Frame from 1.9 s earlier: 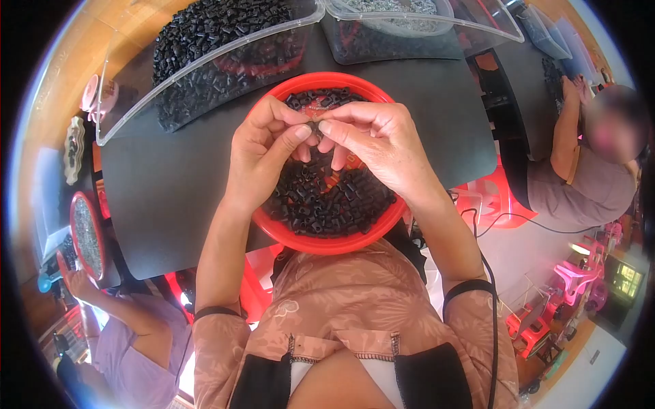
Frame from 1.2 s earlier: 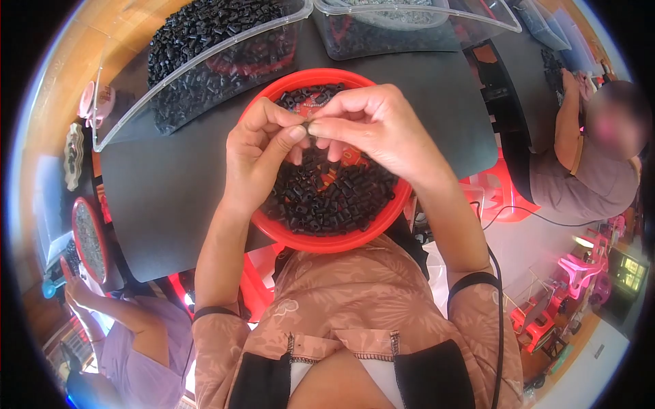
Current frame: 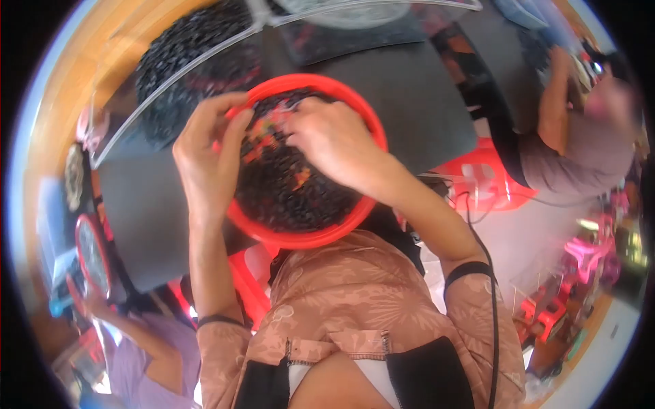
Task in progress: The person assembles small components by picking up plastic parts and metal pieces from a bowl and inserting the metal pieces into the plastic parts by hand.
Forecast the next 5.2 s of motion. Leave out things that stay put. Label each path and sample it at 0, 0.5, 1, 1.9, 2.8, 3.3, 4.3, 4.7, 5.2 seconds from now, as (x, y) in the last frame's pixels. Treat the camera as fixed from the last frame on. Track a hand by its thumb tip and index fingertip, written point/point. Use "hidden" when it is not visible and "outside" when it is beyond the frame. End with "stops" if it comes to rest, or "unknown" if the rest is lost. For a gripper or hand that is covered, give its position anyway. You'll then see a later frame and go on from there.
small black plastic part: hidden hidden hidden (229, 120) (244, 117) (255, 125) (243, 117) (249, 120) (254, 122)
left hand: (242, 115)/(240, 99) (261, 138)/(263, 119) (260, 139)/(264, 119) (229, 126)/(228, 112) (245, 123)/(244, 109) (252, 129)/(251, 119) (239, 123)/(242, 110) (247, 126)/(244, 120) (253, 127)/(252, 120)
right hand: (293, 140)/(292, 133) (288, 139)/(295, 135) (292, 146)/(296, 143) (339, 113)/(340, 106) (303, 131)/(302, 122) (261, 122)/(266, 117) (292, 133)/(291, 125) (259, 113)/(267, 110) (264, 124)/(269, 122)

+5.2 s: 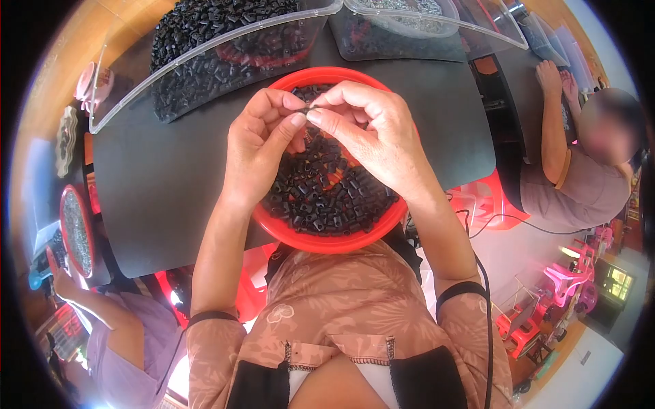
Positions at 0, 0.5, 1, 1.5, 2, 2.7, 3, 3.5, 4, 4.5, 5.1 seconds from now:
small black plastic part: (305, 110) (309, 115) (312, 119) (307, 116) (310, 126) hidden hidden hidden hidden hidden hidden
left hand: (302, 117)/(301, 108) (302, 116)/(302, 102) (306, 122)/(304, 115) (302, 119)/(301, 116) (304, 128)/(302, 124) (205, 27)/(206, 8) (322, 132)/(321, 123) (309, 132)/(314, 120) (314, 132)/(313, 121) (317, 121)/(317, 113) (311, 116)/(307, 109)
right hand: (318, 116)/(322, 115) (320, 125)/(319, 121) (326, 123)/(321, 121) (314, 124)/(317, 123) (316, 131)/(317, 133) (378, 108)/(380, 106) (352, 120)/(351, 115) (335, 120)/(330, 116) (335, 117)/(334, 110) (339, 123)/(340, 115) (329, 118)/(327, 117)

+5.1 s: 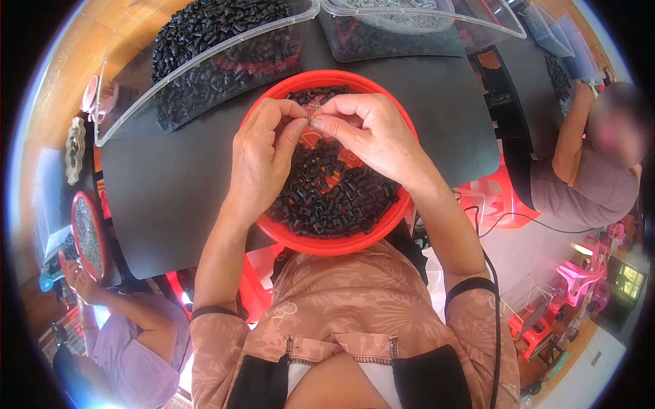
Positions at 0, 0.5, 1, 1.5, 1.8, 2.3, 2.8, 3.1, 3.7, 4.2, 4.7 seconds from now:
small black plastic part: hidden (301, 117) (294, 115) (299, 119) (288, 127) (275, 113) (277, 115) (284, 121) (289, 129) (283, 122) (283, 119)
tiny metal spring: (310, 119) (322, 108) (319, 119) (305, 118) hidden hidden hidden hidden hidden hidden hidden
left hand: (300, 121)/(296, 115) (297, 124)/(303, 108) (297, 119)/(295, 110) (295, 119)/(293, 118) (281, 119)/(281, 120) (262, 109)/(267, 107) (266, 111)/(269, 108) (273, 114)/(285, 113) (284, 119)/(291, 117) (281, 121)/(280, 110) (274, 118)/(268, 116)
right hand: (317, 123)/(316, 121) (338, 120)/(337, 111) (335, 126)/(335, 121) (319, 129)/(319, 126) (308, 123)/(312, 126) (366, 128)/(367, 122) (349, 132)/(342, 128) (340, 139)/(338, 135) (304, 126)/(296, 112) (305, 122)/(297, 105) (298, 120)/(294, 109)

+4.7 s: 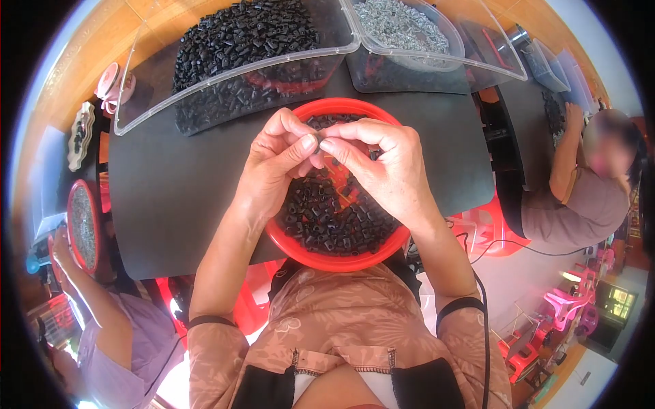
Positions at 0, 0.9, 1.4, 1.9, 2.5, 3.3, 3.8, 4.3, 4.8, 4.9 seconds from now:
small black plastic part: (317, 140) (319, 139) (324, 136) (325, 138) (333, 143) (335, 146) (331, 143) (335, 144) (335, 153) (340, 153)
left hand: (309, 138)/(302, 136) (305, 126)/(307, 134) (318, 134)/(317, 131) (318, 137)/(315, 131) (328, 142)/(335, 147) (333, 145)/(336, 151) (324, 142)/(334, 151) (331, 144)/(335, 150) (334, 155)/(338, 159) (337, 156)/(339, 160)
right hand: (333, 143)/(329, 132) (334, 148)/(332, 139) (336, 143)/(333, 132) (337, 143)/(331, 135) (345, 149)/(340, 143) (345, 151)/(343, 145) (344, 143)/(337, 141) (345, 147)/(342, 144) (344, 155)/(343, 154) (349, 155)/(348, 155)

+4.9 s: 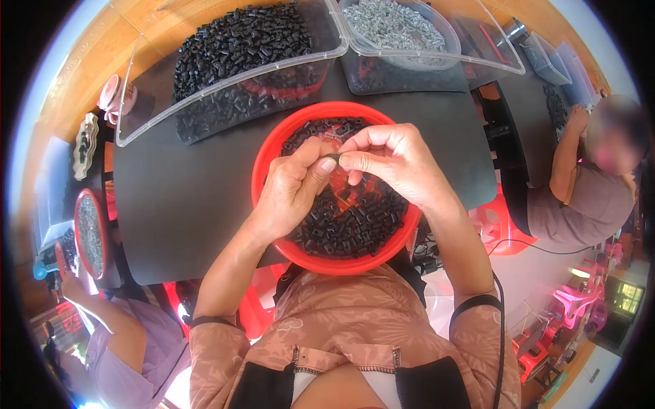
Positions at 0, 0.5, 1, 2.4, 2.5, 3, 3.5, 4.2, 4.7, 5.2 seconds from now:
small black plastic part: hidden hidden hidden (308, 138) (309, 138) (321, 145) (325, 151) (302, 135) hidden hidden
left hand: (331, 160)/(334, 164) (300, 133)/(309, 134) (309, 136)/(308, 132) (301, 133)/(311, 126) (302, 133)/(312, 126) (311, 141)/(315, 137) (320, 149)/(325, 145) (294, 132)/(301, 127) (288, 138)/(293, 126) (312, 151)/(319, 152)
right hand: (343, 159)/(342, 159) (335, 56)/(339, 48) (351, 151)/(351, 143) (342, 143)/(349, 139) (344, 141)/(349, 134) (337, 147)/(333, 125) (336, 150)/(337, 119) (364, 160)/(365, 152) (366, 191)/(372, 191) (359, 187)/(371, 177)

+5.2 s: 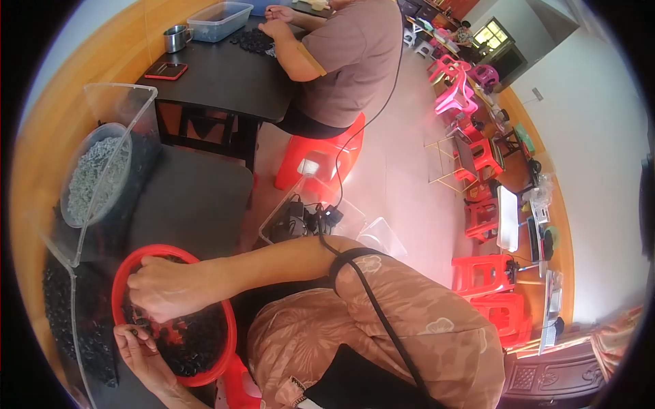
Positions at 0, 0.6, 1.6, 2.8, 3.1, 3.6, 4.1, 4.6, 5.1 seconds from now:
small black plastic part: hidden hidden hidden (104, 309) (104, 306) (107, 305) (111, 303) (115, 302) (121, 303)
left hand: (127, 331)/(130, 326) (130, 331)/(126, 316) (131, 336)/(129, 317) (96, 315)/(101, 313) (95, 313)/(99, 307) (104, 313)/(105, 309) (113, 307)/(114, 307) (116, 306)/(114, 305) (120, 307)/(118, 307)
right hand: (159, 317)/(157, 303) (148, 340)/(141, 330) (160, 355)/(149, 341) (105, 299)/(108, 302) (108, 297)/(110, 298) (113, 304)/(116, 303) (114, 297)/(114, 299) (116, 299)/(117, 296) (119, 302)/(121, 301)

